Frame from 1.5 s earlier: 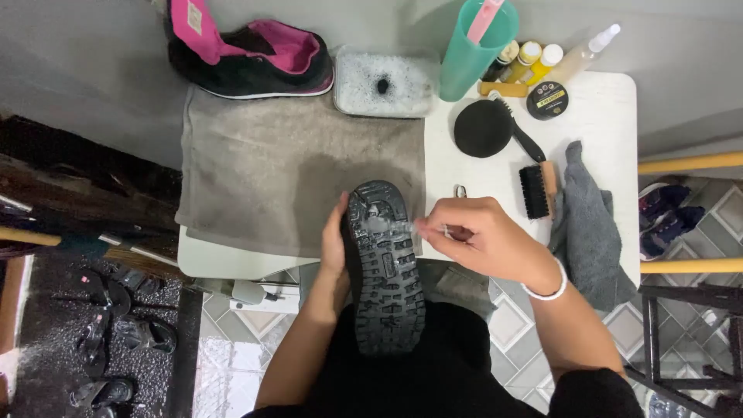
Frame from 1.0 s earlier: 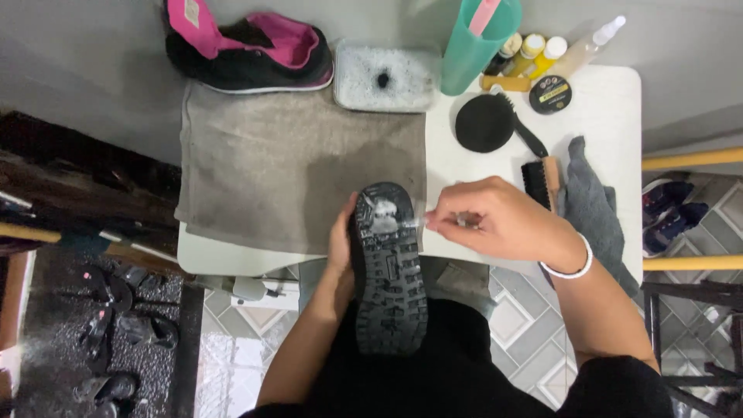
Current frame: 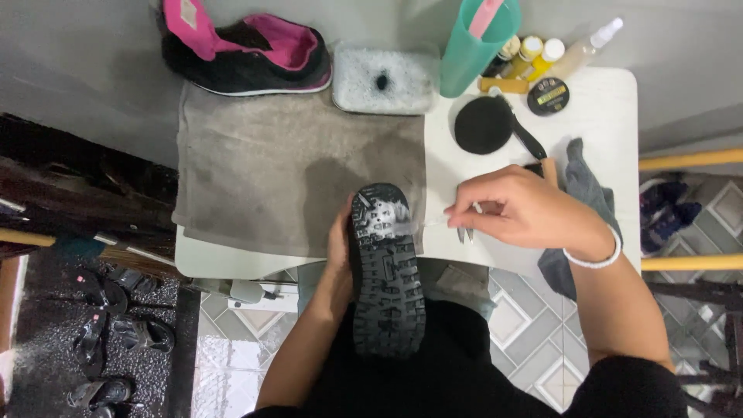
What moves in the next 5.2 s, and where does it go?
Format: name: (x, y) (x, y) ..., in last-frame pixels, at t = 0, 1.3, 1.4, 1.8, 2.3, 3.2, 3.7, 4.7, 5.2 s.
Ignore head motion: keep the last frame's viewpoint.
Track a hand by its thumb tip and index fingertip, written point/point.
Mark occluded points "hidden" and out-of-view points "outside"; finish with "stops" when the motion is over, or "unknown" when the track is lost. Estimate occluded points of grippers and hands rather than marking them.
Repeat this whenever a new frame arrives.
clear toothbrush: (443, 222) (422, 224) (422, 195) (429, 203) (440, 193) (455, 209) (433, 193) (452, 209) (460, 217)
left hand: (353, 200)/(377, 198) (368, 195)/(392, 197) (368, 197)/(385, 193) (365, 193)/(391, 195) (375, 190)/(400, 193) (374, 192)/(396, 195) (378, 192)/(407, 195) (374, 197)/(399, 200) (371, 194)/(396, 197)
right hand: (453, 218)/(459, 229) (425, 223)/(431, 234) (432, 197)/(444, 207) (435, 206)/(440, 219) (454, 201)/(463, 210) (460, 213)/(466, 224) (446, 197)/(454, 208) (460, 212)/(465, 224) (467, 219)/(475, 232)

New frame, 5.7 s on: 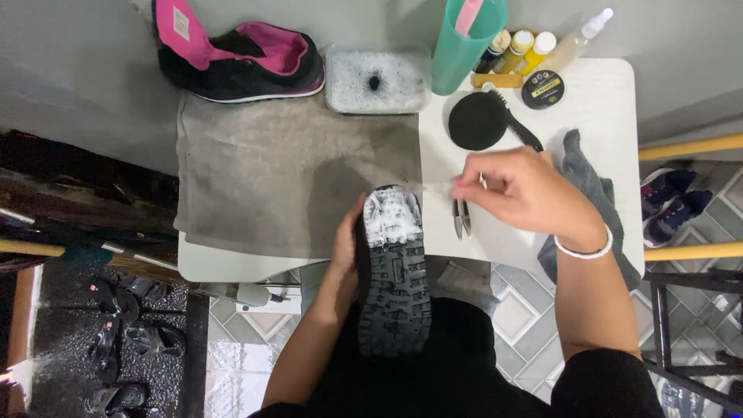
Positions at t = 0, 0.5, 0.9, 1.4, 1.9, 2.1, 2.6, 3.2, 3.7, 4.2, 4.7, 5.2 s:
clear toothbrush: (448, 186) (429, 207) (424, 211) (431, 202) (445, 206) (453, 209) (457, 207) (427, 231) (433, 219) (445, 213) (432, 206) (446, 212)
right hand: (459, 193)/(462, 202) (437, 209)/(442, 218) (434, 209)/(437, 223) (443, 204)/(454, 217) (456, 212)/(458, 220) (462, 213)/(470, 224) (467, 211)/(477, 222) (435, 231)/(437, 241) (439, 220)/(441, 231) (451, 214)/(458, 225) (443, 209)/(453, 218) (453, 215)/(457, 225)

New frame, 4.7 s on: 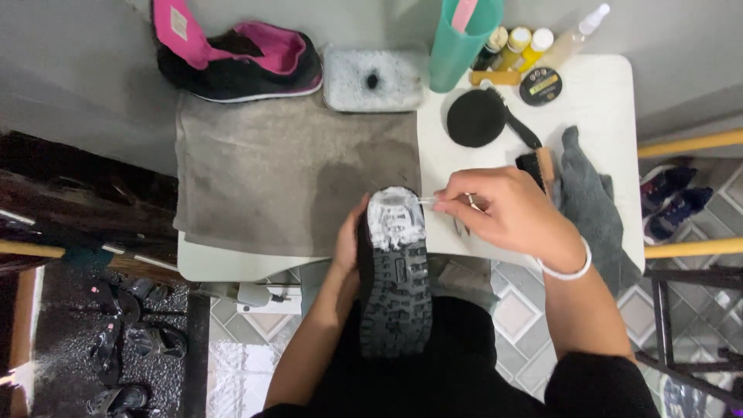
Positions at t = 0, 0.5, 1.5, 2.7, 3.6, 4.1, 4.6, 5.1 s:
black sneaker with treaded sole: (395, 273) (394, 271) (396, 271) (368, 262) (352, 242) (367, 232) (368, 232) (369, 237)
clear toothbrush: (430, 201) (444, 207) (433, 220) (393, 198) (374, 187) (383, 193) (392, 189) (405, 179)
left hand: (376, 190)/(401, 194) (375, 193)/(399, 196) (367, 195)/(388, 197) (323, 184)/(342, 176) (282, 180)/(308, 163) (305, 180)/(328, 169) (305, 173)/(333, 167) (309, 170)/(335, 161)
right hand: (441, 204)/(451, 213) (451, 210)/(455, 220) (443, 220)/(450, 232) (401, 202)/(412, 217) (389, 187)/(391, 205) (388, 196)/(392, 212) (391, 191)/(400, 210) (411, 180)/(415, 196)

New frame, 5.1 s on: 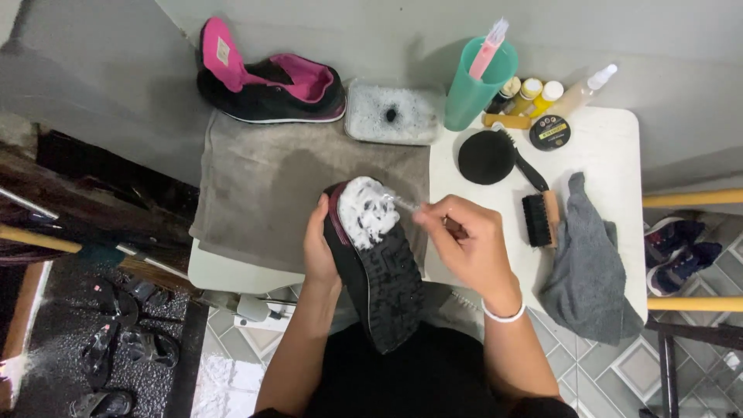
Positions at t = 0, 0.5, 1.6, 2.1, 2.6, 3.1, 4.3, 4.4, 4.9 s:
black sneaker with treaded sole: (375, 262) (377, 269) (370, 280) (369, 281) (369, 283) (368, 283) (378, 281) stops
clear toothbrush: (414, 210) (412, 224) (416, 235) (430, 220) (434, 219) (436, 225) (413, 224) (414, 223) (426, 228)
left hand: (325, 194)/(349, 187) (339, 200)/(351, 190) (346, 204)/(365, 204) (353, 197)/(375, 199) (349, 198)/(378, 200) (349, 205)/(373, 204) (366, 205)/(379, 200) (365, 207)/(375, 199) (360, 205)/(372, 202)
right hand: (420, 211)/(422, 227) (413, 224)/(419, 242) (426, 235)/(435, 247) (439, 222)/(449, 236) (442, 225)/(447, 234) (443, 231)/(448, 241) (416, 238)/(416, 250) (420, 224)/(423, 235) (438, 230)/(440, 242)

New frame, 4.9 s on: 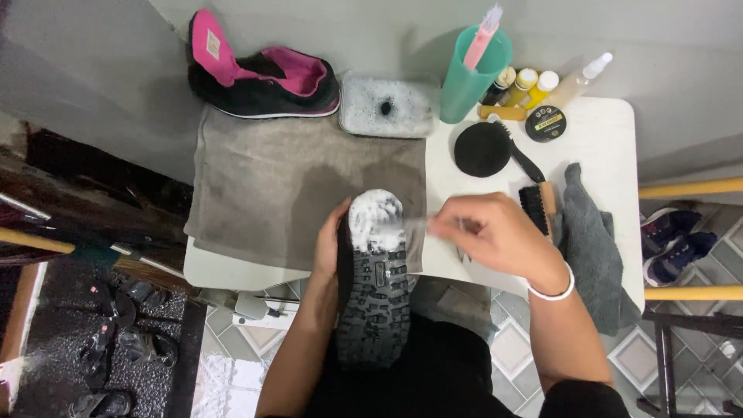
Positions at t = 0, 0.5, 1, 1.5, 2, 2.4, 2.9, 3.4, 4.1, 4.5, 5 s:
black sneaker with treaded sole: (374, 279) (377, 276) (375, 257) (375, 257) (376, 262) (378, 265) (373, 266) (367, 272) (367, 275) (365, 277) (355, 284)
clear toothbrush: (425, 223) (428, 223) (419, 213) (416, 213) (416, 214) (409, 236) (417, 241) (429, 150) (414, 155) (415, 178) (406, 209)
left hand: (358, 201)/(370, 197) (352, 197)/(366, 191) (338, 221)/(354, 231) (344, 224)/(353, 255) (343, 218)/(352, 245) (347, 215)/(354, 236) (337, 208)/(350, 203) (321, 212)/(327, 201) (327, 210)/(329, 199) (322, 209)/(331, 199) (327, 208)/(342, 206)
right hand: (437, 225)/(438, 237) (436, 228)/(442, 240) (429, 224)/(428, 236) (428, 223)/(428, 232) (427, 224)/(428, 232) (416, 240)/(418, 252) (423, 243)/(424, 251) (438, 163)/(435, 153) (423, 176)/(420, 160) (426, 200)/(421, 194) (418, 213)/(417, 221)

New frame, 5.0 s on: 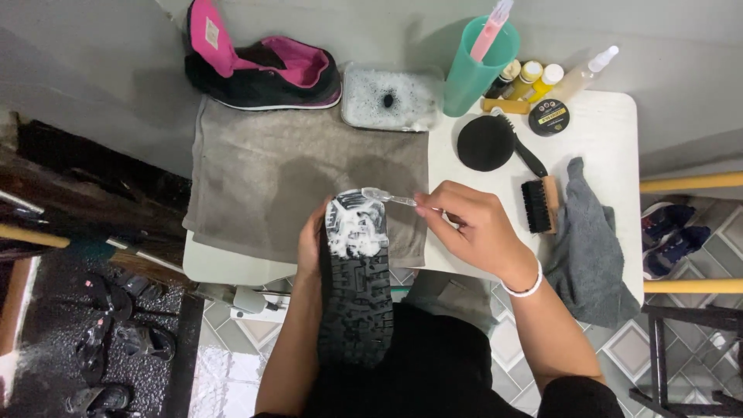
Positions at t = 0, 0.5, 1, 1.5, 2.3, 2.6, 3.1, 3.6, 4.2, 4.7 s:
black sneaker with treaded sole: (356, 279) (368, 263) (362, 240) (371, 247) (370, 258) (369, 268) (372, 274) (364, 260) (360, 245) (366, 244)
clear toothbrush: (410, 203) (411, 229) (397, 241) (400, 221) (410, 157) (406, 150) (388, 146) (399, 212) (388, 240) (403, 231)
left hand: (327, 203)/(342, 201) (318, 197)/(336, 191) (312, 199)/(329, 193) (316, 200)/(338, 208) (318, 207)/(328, 200) (320, 210)/(334, 204) (322, 217)/(325, 209) (313, 209)/(320, 199) (315, 201)/(341, 221) (329, 218)/(349, 235)
right hand: (421, 207)/(421, 216) (423, 238)/(417, 245) (406, 255)/(402, 266) (410, 231)/(405, 241) (427, 174)/(418, 174) (420, 176)/(415, 162) (399, 169)/(393, 159) (409, 226)/(402, 224) (399, 252)/(389, 259) (418, 245)/(405, 247)

